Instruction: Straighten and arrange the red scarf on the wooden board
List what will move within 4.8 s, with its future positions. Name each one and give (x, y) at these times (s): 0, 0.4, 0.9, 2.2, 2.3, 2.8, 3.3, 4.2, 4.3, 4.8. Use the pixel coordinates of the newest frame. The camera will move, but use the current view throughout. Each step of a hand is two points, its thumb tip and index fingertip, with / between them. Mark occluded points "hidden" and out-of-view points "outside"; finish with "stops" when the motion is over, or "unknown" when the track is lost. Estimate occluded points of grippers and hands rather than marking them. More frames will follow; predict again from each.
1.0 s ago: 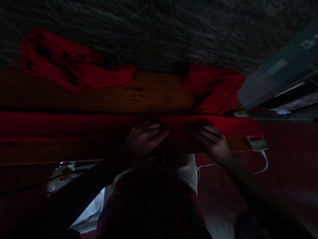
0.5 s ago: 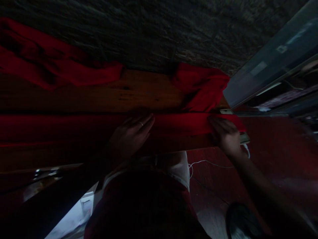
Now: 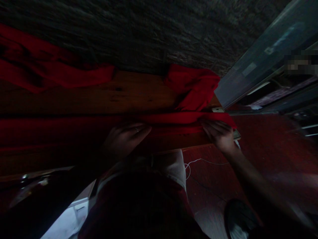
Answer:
long folded red scarf: (119, 129) (118, 130) (116, 129) (106, 128) (106, 128) (105, 130) (110, 130) (105, 127) (106, 127) (108, 128)
left hand: (140, 134)/(151, 131) (143, 137)/(153, 133) (139, 134)/(148, 131) (101, 140)/(117, 134) (103, 139)/(118, 135) (121, 133)/(128, 122) (130, 123)/(127, 117) (142, 138)/(144, 135) (141, 139)/(144, 135) (147, 138)/(152, 132)
right hand: (206, 128)/(200, 124) (204, 129)/(198, 126) (205, 130)/(199, 128) (207, 130)/(201, 127) (207, 131)/(202, 127) (161, 122)/(158, 112) (152, 118)/(158, 118) (160, 140)/(152, 136) (161, 140)/(151, 136) (167, 137)/(153, 128)

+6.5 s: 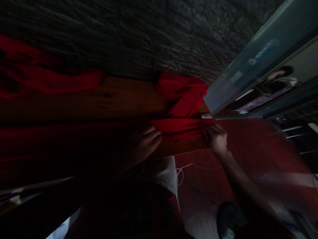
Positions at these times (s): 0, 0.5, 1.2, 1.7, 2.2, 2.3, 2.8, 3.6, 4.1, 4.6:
long folded red scarf: (107, 133) (107, 133) (107, 135) (107, 136) (98, 137) (97, 137) (100, 136) (99, 138) (109, 134) (99, 137)
left hand: (156, 140)/(160, 140) (165, 141)/(168, 140) (171, 139)/(173, 138) (173, 139)/(172, 141) (172, 143)/(173, 145) (171, 142)/(173, 143) (157, 145)/(160, 145) (162, 138)/(163, 121) (163, 140)/(157, 119) (153, 137)/(149, 120)
right hand: (203, 130)/(200, 127) (195, 139)/(188, 134) (193, 139)/(185, 135) (193, 137)/(189, 136) (194, 143)/(186, 139) (195, 143)/(186, 139) (193, 141)/(186, 138) (178, 121)/(186, 104) (191, 134)/(198, 120) (182, 121)/(190, 109)

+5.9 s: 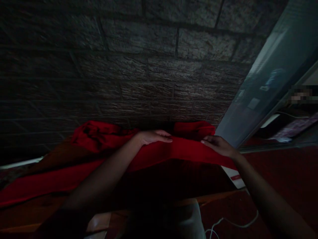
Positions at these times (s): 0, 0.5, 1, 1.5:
long folded red scarf: (159, 151) (170, 125) (198, 63) (187, 47)
left hand: (173, 143)/(174, 141) (195, 104)/(195, 108) (219, 22)/(221, 31) (196, 0)/(195, 11)
right hand: (203, 142)/(203, 145) (192, 132)/(204, 114) (220, 53)/(216, 57) (198, 19)/(191, 35)

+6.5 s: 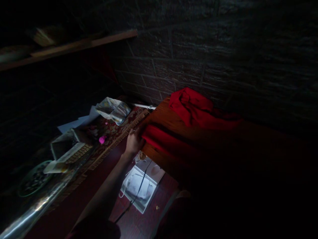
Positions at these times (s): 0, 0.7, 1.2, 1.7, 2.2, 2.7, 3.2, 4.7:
long folded red scarf: (171, 144) (164, 141) (160, 138) stops
left hand: (143, 136)/(145, 128) (143, 135)/(152, 123) (144, 131)/(149, 125) (149, 128)/(150, 128) (155, 132)/(159, 130) (160, 135)/(162, 134) (158, 134)/(163, 134) (153, 127)/(154, 126)

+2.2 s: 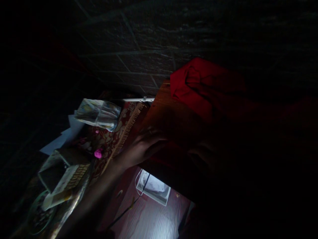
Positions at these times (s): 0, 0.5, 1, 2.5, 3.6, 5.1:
long folded red scarf: (174, 154) (178, 152) (177, 154) (176, 151) (171, 152) (164, 159)
left hand: (163, 144)/(168, 139) (171, 146)/(173, 143) (169, 147)/(176, 145) (157, 135)/(159, 133) (147, 151)/(148, 134) (129, 155)/(143, 152)
right hand: (188, 156)/(188, 146) (191, 156)/(189, 146) (194, 154)/(186, 145) (192, 146)/(189, 145) (193, 146)/(190, 143) (161, 153)/(161, 141)

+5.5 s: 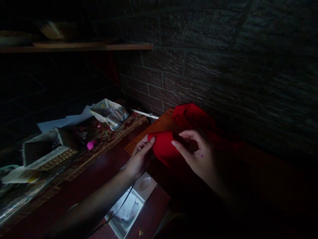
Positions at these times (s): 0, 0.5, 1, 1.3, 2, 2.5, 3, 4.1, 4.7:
long folded red scarf: (165, 147) (172, 153) (172, 153) (173, 153) (174, 157) (173, 159) (176, 174) (174, 180) (168, 183)
left hand: (157, 139)/(159, 140) (162, 145)/(166, 144) (166, 152)/(169, 145) (168, 154)/(169, 146) (175, 161)/(174, 160) (166, 150)/(171, 148) (175, 145)/(179, 136) (177, 163)/(184, 155) (169, 162)/(177, 161)
right hand: (176, 141)/(179, 135) (182, 146)/(186, 137) (184, 147)/(188, 141) (187, 143)/(184, 145) (176, 143)/(176, 142) (175, 145)/(175, 146) (186, 162)/(183, 160) (188, 177)/(186, 167) (185, 177)/(182, 179)

